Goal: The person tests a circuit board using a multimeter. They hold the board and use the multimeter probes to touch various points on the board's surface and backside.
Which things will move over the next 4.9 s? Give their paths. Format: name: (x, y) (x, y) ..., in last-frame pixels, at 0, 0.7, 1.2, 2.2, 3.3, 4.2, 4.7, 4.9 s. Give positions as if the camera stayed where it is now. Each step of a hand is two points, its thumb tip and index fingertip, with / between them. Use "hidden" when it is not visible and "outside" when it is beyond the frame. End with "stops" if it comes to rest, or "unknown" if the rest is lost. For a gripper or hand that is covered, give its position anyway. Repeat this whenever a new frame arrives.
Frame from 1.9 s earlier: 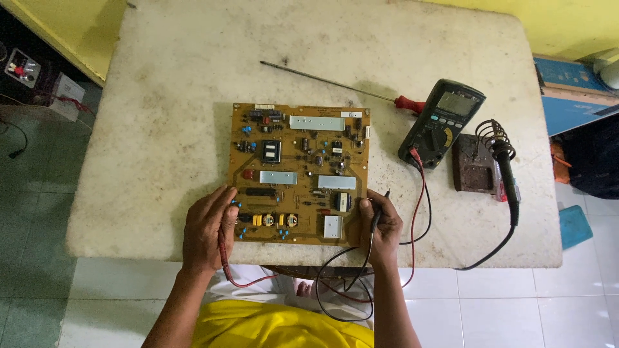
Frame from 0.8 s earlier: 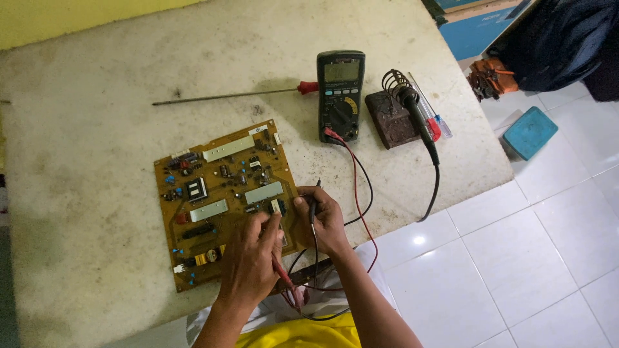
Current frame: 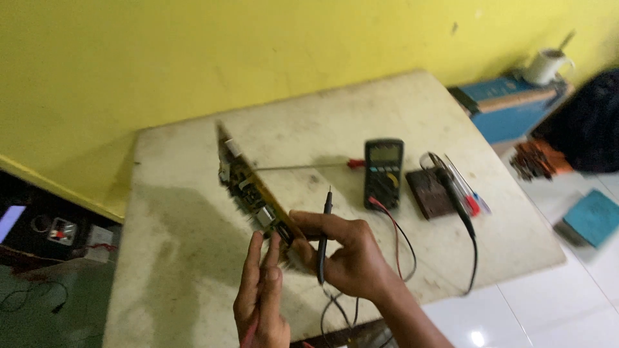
green and brown circuit board: (259, 198) (249, 263) (273, 274) (274, 240) stops
red multimeter probe: (251, 331) outside outside (272, 333) (270, 338) (291, 309) stops
black multimeter probe: (324, 237) (295, 294) (360, 319) (355, 281) (338, 307) (328, 304) stops
left hand: (274, 271)/(258, 235) (261, 332)/(270, 298) (299, 329)/(293, 314) (293, 300)/(304, 296) (284, 323)/(291, 289) (299, 302)/(297, 292) (299, 300)/(298, 289) (301, 300)/(298, 285)
right hand: (297, 244)/(291, 216) (285, 309)/(273, 304) (341, 311)/(347, 283) (337, 276)/(351, 283) (340, 318)/(331, 307) (317, 297)/(319, 296) stops

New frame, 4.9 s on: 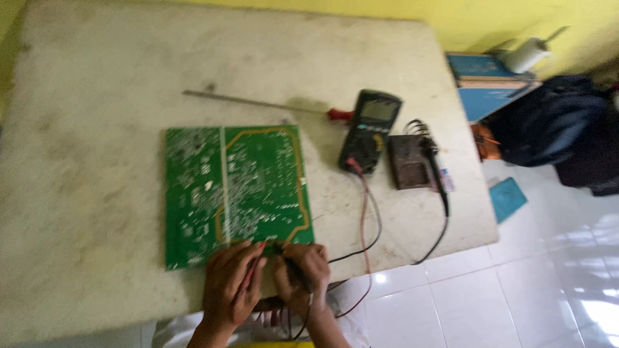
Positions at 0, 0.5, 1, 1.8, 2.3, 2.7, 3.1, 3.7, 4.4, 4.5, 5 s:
red multimeter probe: (251, 269) (249, 269) (250, 270) (250, 270) (251, 269) (250, 270) (250, 269) (241, 256) (249, 227) stops
left hand: (263, 262)/(261, 246) (261, 260)/(261, 247) (261, 261)/(264, 250) (262, 262)/(262, 249) (262, 262)/(263, 247) (261, 262)/(263, 249) (261, 262)/(262, 249) (256, 254)/(258, 244) (266, 230)/(263, 237) stops

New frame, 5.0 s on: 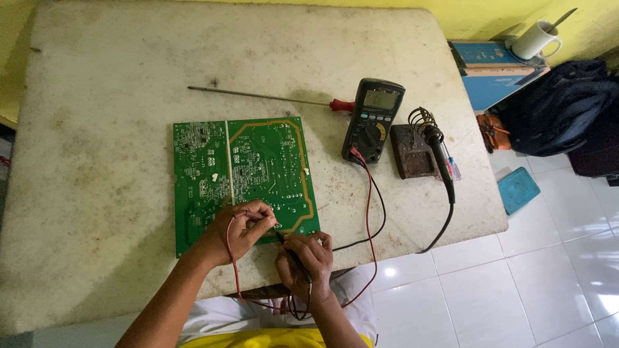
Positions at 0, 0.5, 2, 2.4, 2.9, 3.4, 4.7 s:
red multimeter probe: (256, 216) (257, 216) (258, 217) (258, 217) (256, 215) (251, 241) (253, 238)
black multimeter probe: (293, 255) (293, 255) (294, 256) (294, 257) (301, 254) (306, 237) (301, 234)
right hand: (287, 249)/(284, 248) (289, 249)/(285, 249) (287, 250)/(285, 248) (288, 250)/(285, 248) (289, 246)/(292, 247) (290, 229)/(293, 226) (287, 228)/(290, 223)

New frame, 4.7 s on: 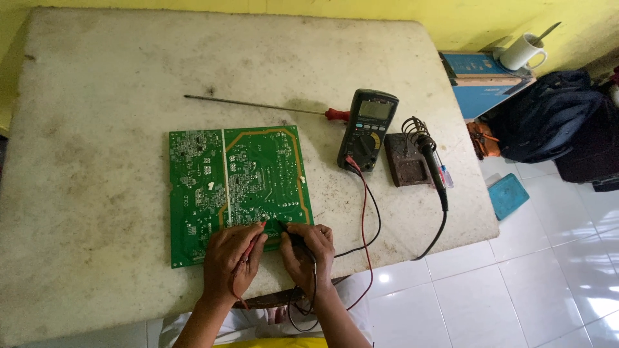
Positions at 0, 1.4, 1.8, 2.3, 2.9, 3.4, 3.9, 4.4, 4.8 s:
red multimeter probe: (251, 246) (256, 196) (255, 195) (258, 196) (259, 196) (259, 196) (245, 196) (211, 267) (211, 268)
black multimeter probe: (299, 243) (289, 246) (287, 246) (288, 246) (288, 245) (288, 245) (306, 245) (309, 233) (306, 236)
left hand: (265, 237)/(264, 226) (273, 199)/(268, 214) (273, 199)/(267, 214) (275, 200)/(268, 213) (275, 200)/(268, 213) (275, 200)/(269, 215) (254, 194)/(264, 199) (225, 258)/(228, 247) (228, 257)/(227, 246)
right hand: (284, 236)/(288, 231) (277, 238)/(277, 234) (277, 238)/(277, 235) (278, 238)/(278, 234) (277, 238)/(277, 233) (279, 239)/(278, 234) (294, 237)/(296, 234) (295, 230)/(296, 220) (291, 231)/(291, 222)

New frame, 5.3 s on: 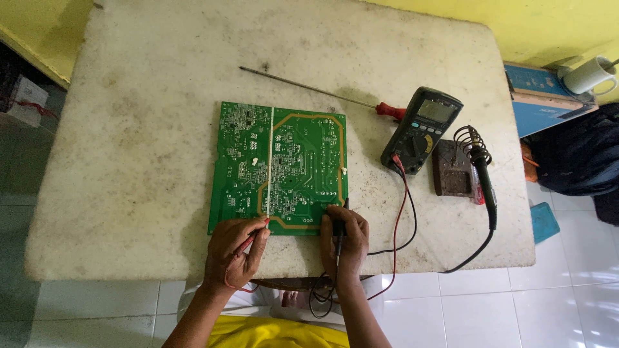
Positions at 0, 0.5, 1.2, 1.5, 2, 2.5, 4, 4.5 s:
red multimeter probe: (248, 241) (250, 241) (263, 236) (264, 234) (263, 234) (263, 233) (262, 242) (264, 242)
black multimeter probe: (342, 228) (324, 226) (404, 174) (388, 162) (390, 160) (390, 163) (345, 243) (328, 246)
left hand: (264, 234)/(266, 225) (267, 233)/(268, 223) (278, 230)/(278, 218) (280, 229)/(279, 216) (280, 228)/(278, 218) (279, 228)/(278, 217) (278, 235)/(276, 228) (281, 235)/(277, 227)
right hand: (328, 219)/(330, 210) (299, 230)/(314, 206) (381, 168)/(396, 164) (361, 159)/(387, 149) (362, 154)/(391, 145) (366, 157)/(390, 149) (324, 229)/(335, 229) (313, 231)/(321, 232)

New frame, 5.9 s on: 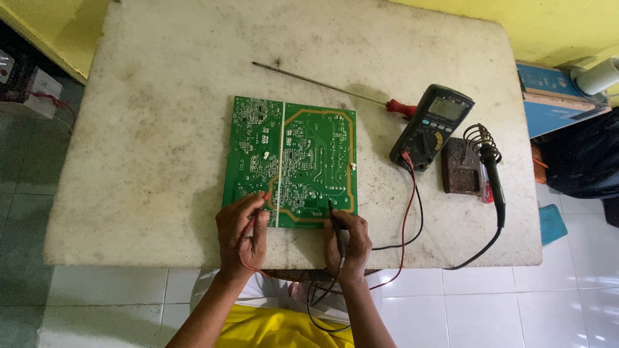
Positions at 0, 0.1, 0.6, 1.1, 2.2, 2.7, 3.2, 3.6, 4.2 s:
red multimeter probe: (253, 218) (245, 214) (252, 219) (254, 217) (278, 215) stops
black multimeter probe: (336, 227) (342, 228) (334, 223) (334, 221) (326, 211) (337, 199) (335, 198) (338, 181) (335, 174)
left hand: (265, 214)/(265, 202) (252, 214)/(253, 203) (266, 211)/(262, 207) (264, 212)/(264, 206) (293, 209)/(290, 200) (295, 207)/(292, 194) stops
right hand: (329, 222)/(334, 215) (334, 222)/(337, 215) (322, 217)/(325, 211) (324, 217)/(328, 216) (319, 208)/(321, 200) (332, 199)/(334, 192) (331, 199)/(332, 191) (333, 181)/(332, 175) (329, 173)/(330, 161)

